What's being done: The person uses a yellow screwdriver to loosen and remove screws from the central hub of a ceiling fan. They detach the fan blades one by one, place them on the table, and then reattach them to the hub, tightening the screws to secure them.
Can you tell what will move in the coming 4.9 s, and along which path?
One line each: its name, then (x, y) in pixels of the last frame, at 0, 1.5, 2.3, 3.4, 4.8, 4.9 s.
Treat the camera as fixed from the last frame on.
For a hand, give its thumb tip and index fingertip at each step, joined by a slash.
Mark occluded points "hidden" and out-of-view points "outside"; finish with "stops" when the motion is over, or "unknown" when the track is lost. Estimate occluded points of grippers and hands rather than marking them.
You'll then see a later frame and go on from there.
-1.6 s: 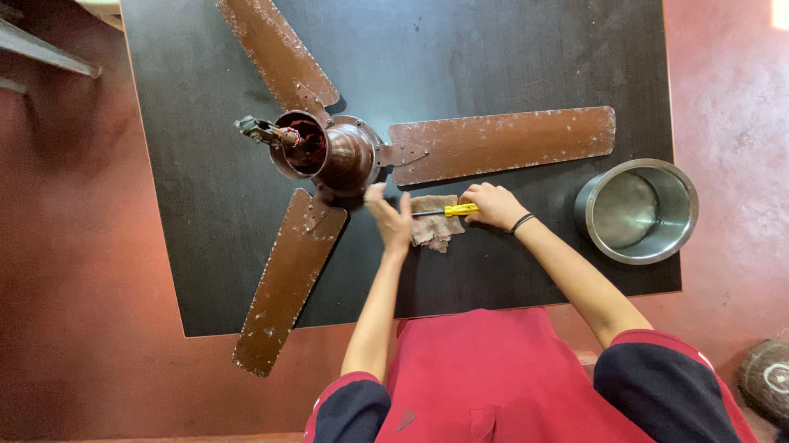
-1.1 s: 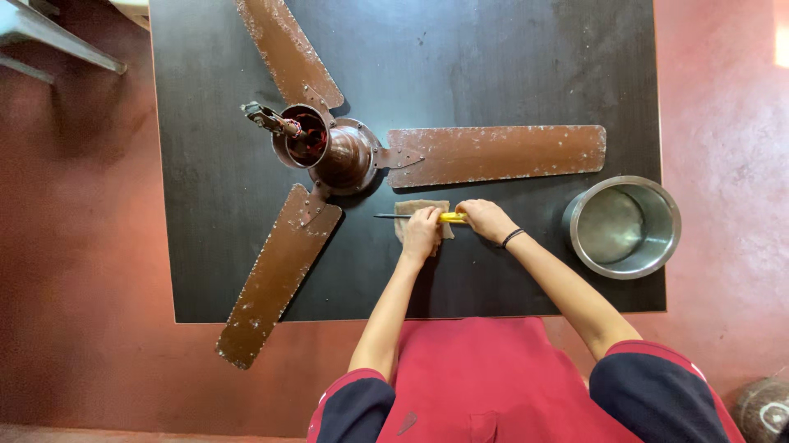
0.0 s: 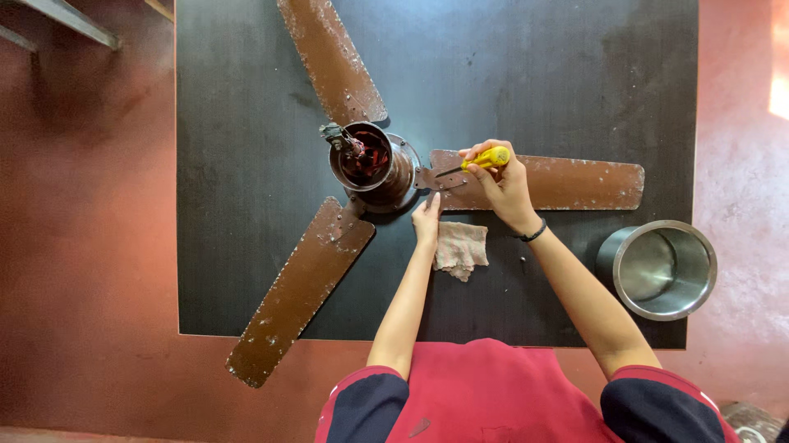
yellow-handled screwdriver: (476, 162) (445, 141) (439, 131) (429, 129) (432, 140) (430, 143)
right hand: (471, 166)/(479, 151) (440, 156)/(436, 141) (430, 143)/(434, 113) (430, 140)/(416, 109) (431, 154)/(421, 111) (427, 158)/(417, 121)

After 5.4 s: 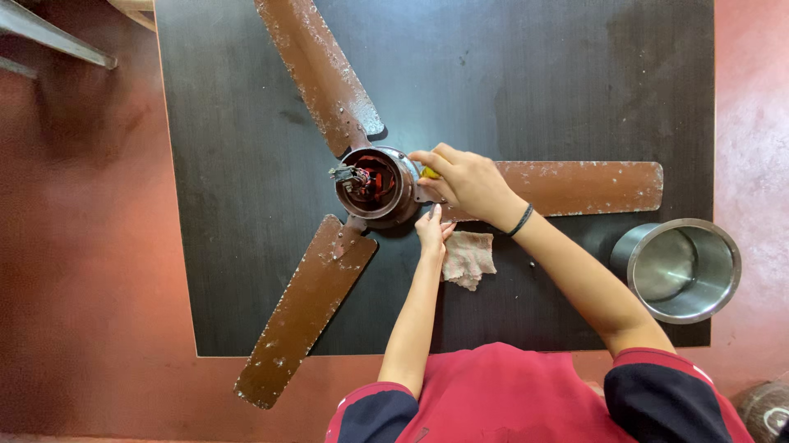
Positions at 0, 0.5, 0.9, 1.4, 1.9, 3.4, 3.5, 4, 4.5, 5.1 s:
right hand: (424, 183)/(416, 154) (422, 179)/(422, 146) (421, 177)/(416, 143) (417, 179)/(416, 147) (429, 171)/(423, 138) (424, 177)/(417, 148) (421, 189)/(415, 159) (420, 180)/(427, 158) (429, 181)/(432, 162) (428, 185)/(432, 166)

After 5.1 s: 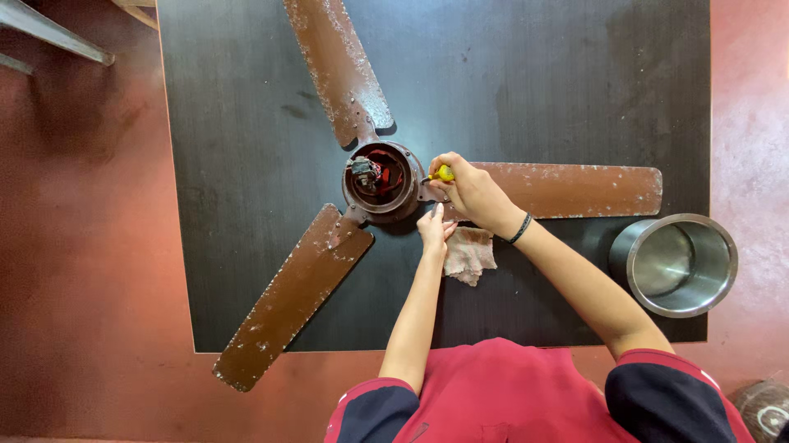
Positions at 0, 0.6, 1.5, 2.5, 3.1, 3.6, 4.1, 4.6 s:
yellow-handled screwdriver: (441, 174) (432, 183) (428, 183) (439, 172) (433, 161) (443, 149) (456, 151) (518, 191)
left hand: (440, 204)/(446, 205) (439, 201)/(447, 203) (439, 201)/(445, 201) (437, 197)/(443, 199) (434, 191)/(442, 193) stops
right hand: (434, 182)/(438, 163) (423, 194)/(430, 172) (431, 192)/(420, 174) (438, 178)/(432, 157) (426, 170)/(425, 152) (433, 159)/(437, 137) (450, 159)/(456, 136) (566, 180)/(571, 173)

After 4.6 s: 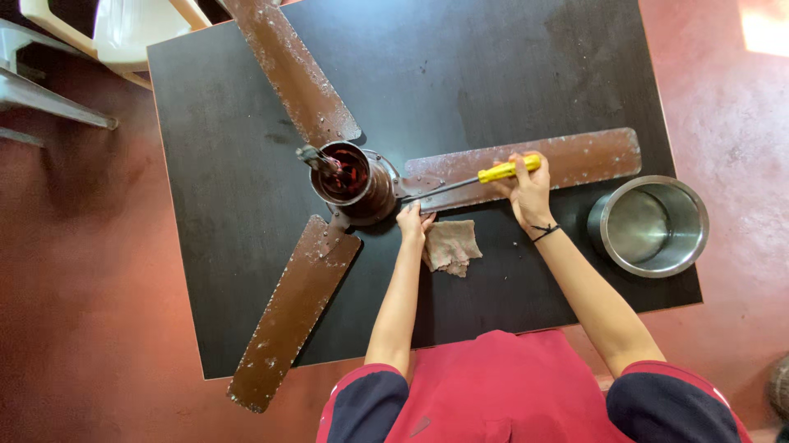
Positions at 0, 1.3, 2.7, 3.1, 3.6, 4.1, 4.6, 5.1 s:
yellow-handled screwdriver: (481, 177) (477, 246) (486, 241) stops
brown three-blade ceiling fan: (360, 187) (352, 198) (363, 196) (369, 198) (368, 197) (369, 203) stops
left hand: (417, 195)/(422, 197) (417, 256)/(413, 253) (373, 206)/(327, 206) (368, 192)/(338, 181) (372, 193)/(341, 181) (380, 214)/(347, 188) (382, 213)/(339, 188) (382, 213)/(341, 188)
right hand: (519, 160)/(523, 154) (500, 233)/(512, 225) (463, 214)/(463, 219) (467, 201)/(466, 213) (468, 205)/(467, 215) (470, 207)/(469, 218) (469, 210)/(467, 222) (469, 213)/(467, 225)

